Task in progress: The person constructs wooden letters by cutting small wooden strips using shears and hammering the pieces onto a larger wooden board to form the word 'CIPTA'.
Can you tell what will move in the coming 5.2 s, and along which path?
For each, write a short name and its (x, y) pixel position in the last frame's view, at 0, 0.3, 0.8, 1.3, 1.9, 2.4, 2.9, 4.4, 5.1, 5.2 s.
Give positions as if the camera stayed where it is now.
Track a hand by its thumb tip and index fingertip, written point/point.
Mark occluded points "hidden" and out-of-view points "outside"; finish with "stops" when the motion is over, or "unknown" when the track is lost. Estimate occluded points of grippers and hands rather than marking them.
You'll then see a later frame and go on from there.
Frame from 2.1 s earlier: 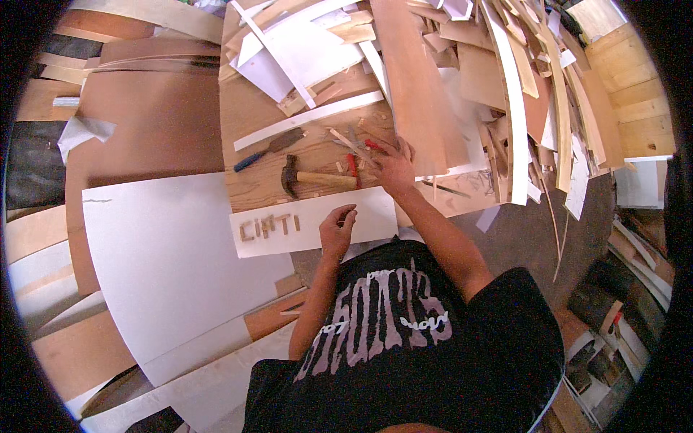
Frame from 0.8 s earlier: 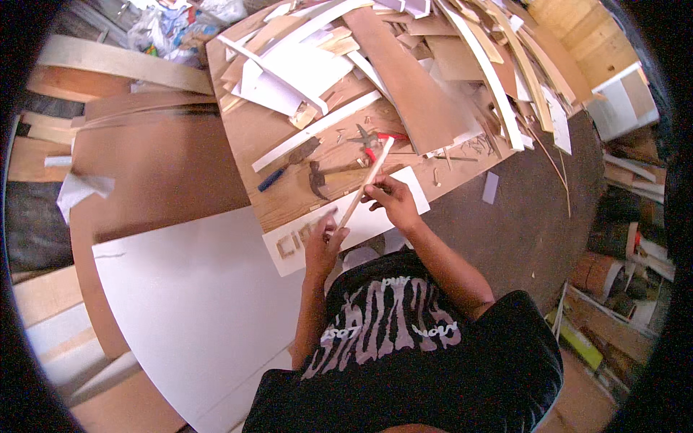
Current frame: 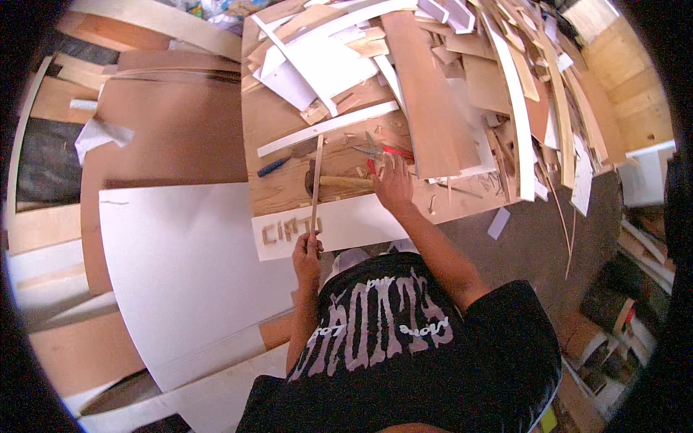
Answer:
long thin wooden strip: (317, 186) (291, 173) (288, 164) (295, 156) (319, 168) (377, 176) (386, 152) (402, 176) (413, 175) (412, 174)
red-handled shears: (376, 150) (378, 148) (386, 161) (300, 231) (311, 246) (340, 249) (380, 238) (380, 230) (389, 224) (389, 222)
left hand: (313, 233)/(318, 232) (302, 232)/(308, 227) (280, 224)/(287, 215) (266, 212)/(281, 204) (288, 230)/(302, 224) (308, 227)/(305, 217) (333, 223)/(330, 216) (343, 226)/(350, 223) (356, 213)/(362, 214) (355, 211)/(362, 213)
right hand: (373, 178)/(387, 156) (370, 174)/(389, 150) (378, 173)/(388, 166) (314, 257)/(316, 250) (310, 264)/(316, 233) (345, 264)/(345, 242) (375, 258)/(385, 237) (384, 259)/(381, 238) (392, 252)/(391, 239) (391, 250)/(390, 237)

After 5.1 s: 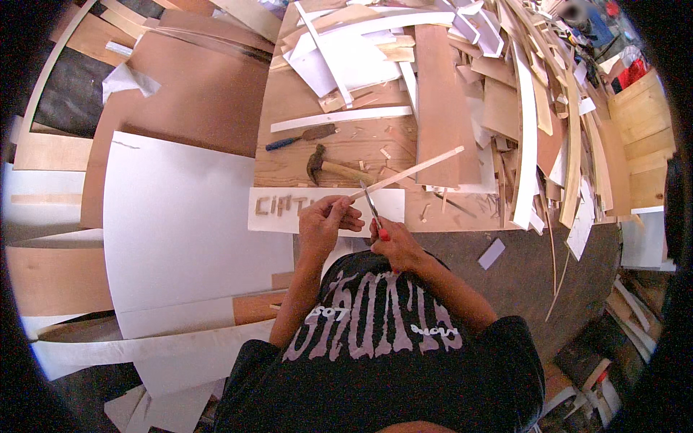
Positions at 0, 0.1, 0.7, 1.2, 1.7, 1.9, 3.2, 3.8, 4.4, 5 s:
long thin wooden strip: (407, 173) (407, 172) (393, 169) (357, 181) (344, 181) (349, 188) (337, 165) (329, 168) (331, 164) (326, 164)
red-handled shears: (376, 216) (376, 215) (358, 211) (322, 216) (319, 228) (327, 234) (349, 200) (343, 202) (341, 207) (334, 207)
left hand: (345, 198)/(351, 201) (345, 196)/(352, 200) (324, 192)/(334, 196) (287, 189)/(298, 194) (286, 204)/(301, 209) (300, 222)/(314, 227) (326, 214)/(334, 209) (314, 221)/(324, 211) (313, 215)/(319, 210) (302, 213)/(307, 207)
right hand: (373, 247)/(376, 235) (373, 245)/(376, 232) (356, 242)/(357, 223) (320, 239)/(315, 212) (312, 249)/(317, 230) (322, 253)/(329, 238) (350, 216)/(361, 209) (344, 217)/(353, 207) (345, 224)/(347, 215) (346, 229)/(335, 207)

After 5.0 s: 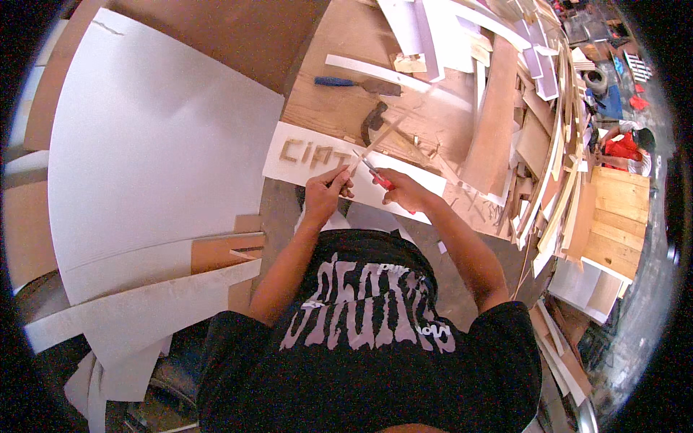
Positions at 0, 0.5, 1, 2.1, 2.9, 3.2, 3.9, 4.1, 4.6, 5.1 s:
long thin wooden strip: (392, 129) (394, 135) (405, 138) (431, 147) (448, 148) (441, 141) (449, 132) (449, 130) (461, 110) (461, 110)
red-handled shears: (375, 173) (372, 173) (372, 175) (395, 181) (419, 181) (418, 172) (428, 162) (430, 160) (451, 150) (463, 156)
short pale wooden piece: hidden hidden hidden hidden hidden hidden hidden hidden (425, 139) (435, 158)
left hand: (347, 172)/(349, 166) (344, 170)/(347, 163) (341, 162)/(344, 158) (371, 162)/(374, 160) (408, 166)/(406, 166) (407, 159)/(405, 163) (417, 151)/(413, 149) (420, 148)/(417, 147) (425, 141)/(419, 141) (438, 163)/(436, 157)
right hand: (385, 202)/(373, 173) (375, 200)/(371, 179) (368, 201)/(372, 182) (389, 203)/(393, 187) (417, 199)/(421, 195) (416, 191)/(418, 190) (423, 172)/(423, 174) (426, 164)/(427, 174) (443, 154)/(444, 167) (449, 163)/(449, 153)

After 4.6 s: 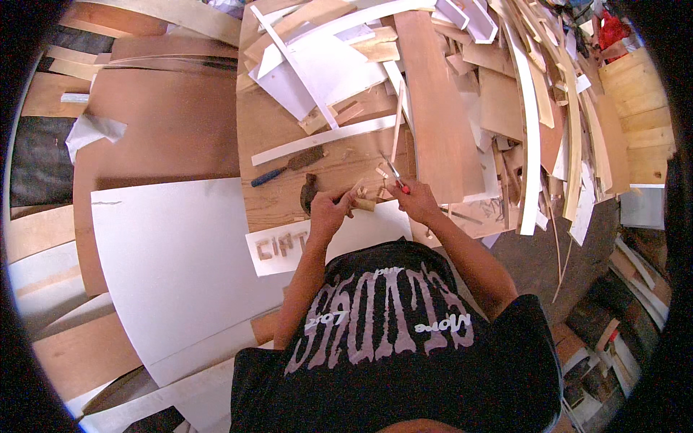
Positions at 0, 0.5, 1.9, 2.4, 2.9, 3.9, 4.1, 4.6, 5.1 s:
red-handled shears: (397, 178) (383, 194) (298, 299) (295, 293) (303, 283) (371, 188) (369, 160) (360, 161) (360, 161)
short pale wooden piece: (356, 187) (349, 216) (260, 284) (250, 281) (248, 268) (287, 256) (300, 254) (320, 254) (311, 249)
left hand: (354, 192)/(355, 191) (352, 221)/(349, 215) (260, 294)/(260, 282) (250, 293)/(250, 281) (243, 278)/(252, 274) (285, 263)/(291, 257) (299, 255)/(302, 251) (318, 257)/(316, 253) (315, 252)/(309, 248)
right hand: (387, 189)/(400, 196) (367, 212)/(369, 198) (293, 306)/(306, 298) (288, 297)/(302, 293) (292, 296)/(304, 285) (365, 198)/(375, 177) (362, 174)/(371, 152) (344, 216)/(346, 203) (329, 247)/(330, 236)

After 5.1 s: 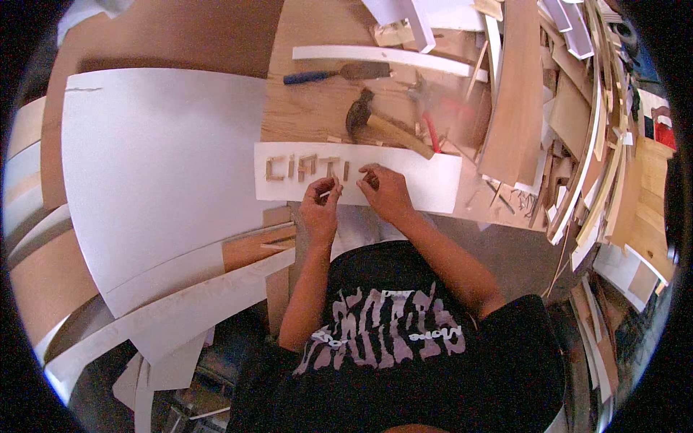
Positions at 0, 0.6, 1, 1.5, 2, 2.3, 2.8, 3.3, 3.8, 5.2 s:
short pale wooden piece: (335, 181) (348, 170) (350, 168) (350, 166) (347, 166) (347, 165) (346, 164) (338, 166) (354, 178) (347, 178)
left hand: (338, 187)/(332, 179) (346, 183)/(344, 174) (351, 181)/(347, 171) (353, 183)/(350, 173) (352, 181)/(348, 174) (350, 177)/(347, 172) (350, 176)/(345, 165) (336, 179)/(331, 168) (354, 183)/(348, 179) (349, 186)/(342, 180)
right hand: (359, 186)/(362, 172) (367, 166)/(369, 158) (363, 169)/(363, 161) (362, 167)/(365, 158) (360, 167)/(362, 159) (363, 166)/(363, 159) (363, 166)/(364, 158) (353, 185)/(359, 175) (363, 190)/(367, 179) (357, 194)/(357, 182)

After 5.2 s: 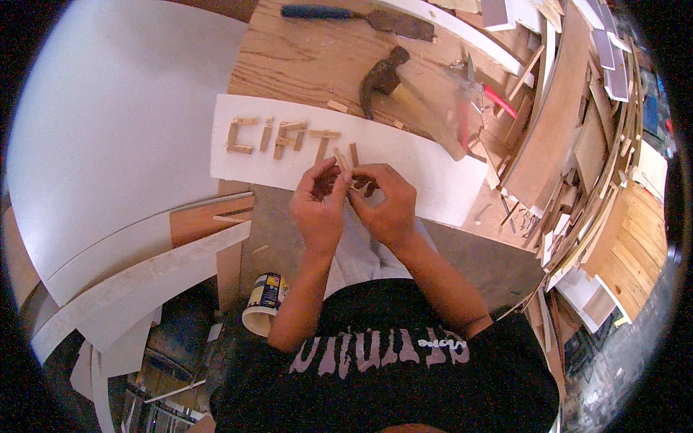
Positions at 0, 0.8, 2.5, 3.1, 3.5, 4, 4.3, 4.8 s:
red-handled shears: (471, 87) (471, 87) (491, 104) (423, 338) (367, 374) (338, 373) (347, 343) (322, 374)
short pale wooden piece: (341, 162) (340, 147) (395, 216) (445, 317) outside (270, 426) (294, 371) (244, 346)
short brown wooden piece: (354, 155) (352, 146) (364, 144) stops
left hand: (343, 174)/(334, 163) (336, 170)/(331, 158) (375, 264)/(377, 210) (318, 366)/(334, 305) (240, 426)/(219, 408) (215, 403)/(194, 391) (228, 368)/(220, 339) (193, 359)/(187, 307)
right hand: (352, 186)/(356, 171) (365, 156)/(364, 146) (468, 107)/(487, 96) (363, 312)/(401, 261) (336, 322)/(385, 292) (311, 322)/(345, 302) (323, 301)/(354, 285) (300, 337)/(345, 309)

